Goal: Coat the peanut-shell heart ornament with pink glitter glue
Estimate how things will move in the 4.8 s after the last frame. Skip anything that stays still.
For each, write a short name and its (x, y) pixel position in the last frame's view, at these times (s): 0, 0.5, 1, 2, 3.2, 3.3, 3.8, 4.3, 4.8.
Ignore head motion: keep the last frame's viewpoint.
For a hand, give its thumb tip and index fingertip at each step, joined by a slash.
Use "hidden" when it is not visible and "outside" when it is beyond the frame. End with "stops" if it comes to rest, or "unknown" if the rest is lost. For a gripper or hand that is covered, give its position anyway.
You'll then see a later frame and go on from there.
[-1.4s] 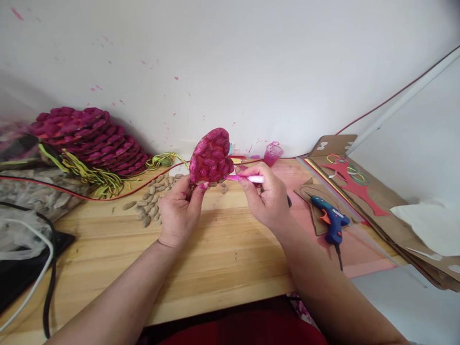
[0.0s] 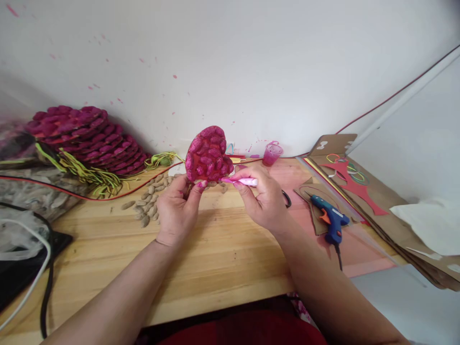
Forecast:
pink peanut-shell heart ornament: (208, 158) (207, 158) (204, 158) (198, 159) (201, 158) (201, 157) (204, 159) (197, 158) (198, 160)
white and pink glue brush: (239, 181) (241, 179) (247, 174) (248, 173) (251, 173) (251, 171) (248, 175) (251, 171) (255, 166)
right hand: (239, 180)/(236, 180) (241, 179)/(237, 179) (244, 175)/(240, 174) (247, 172)/(243, 171) (250, 171)/(246, 169) (249, 171)/(246, 169) (246, 175)/(240, 175) (249, 169)/(246, 168) (256, 162)/(256, 162)

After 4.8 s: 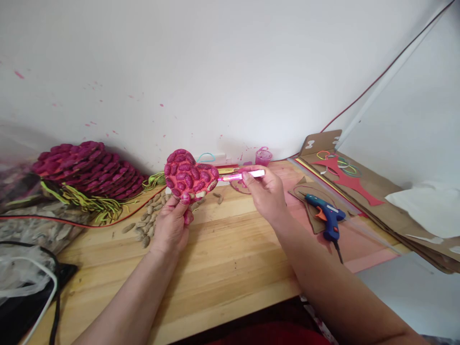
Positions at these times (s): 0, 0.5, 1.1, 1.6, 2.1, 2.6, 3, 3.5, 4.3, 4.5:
right hand: (241, 172)/(243, 171) (241, 174)/(241, 172) (240, 174)/(240, 173) (239, 175)/(240, 173) (238, 177)/(237, 176) (239, 175)/(239, 174) (240, 177)/(238, 175) (240, 177)/(238, 174) (236, 180)/(234, 178) (237, 181)/(234, 180)

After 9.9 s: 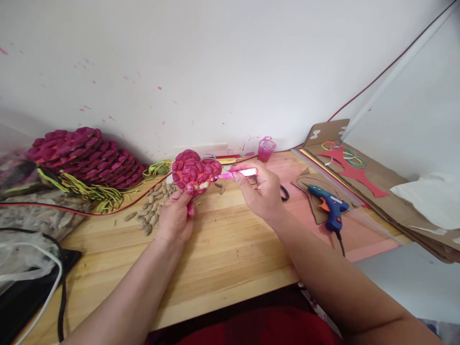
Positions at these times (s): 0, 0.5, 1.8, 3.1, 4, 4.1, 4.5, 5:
white and pink glue brush: (237, 173) (240, 173) (279, 133) hidden (243, 172) stops
right hand: (237, 171)/(235, 170) (236, 173)/(233, 171) (276, 130)/(275, 135) unknown

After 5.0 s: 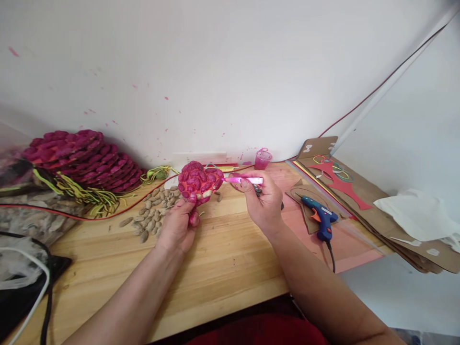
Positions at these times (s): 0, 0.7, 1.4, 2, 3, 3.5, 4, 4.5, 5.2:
pink peanut-shell heart ornament: (198, 181) (198, 179) (198, 179) (195, 176) (191, 176) (191, 177) (191, 177) (192, 173) (195, 172)
white and pink glue brush: (244, 180) (246, 180) (245, 180) (242, 184) (240, 183) (240, 183) (237, 185) (236, 187) (232, 190)
right hand: (243, 180)/(242, 176) (247, 179)/(246, 176) (248, 178)/(247, 176) (242, 184)/(241, 180) (240, 183)/(239, 179) (241, 183)/(240, 179) (237, 186)/(236, 182) (233, 188)/(232, 187) (231, 190)/(229, 189)

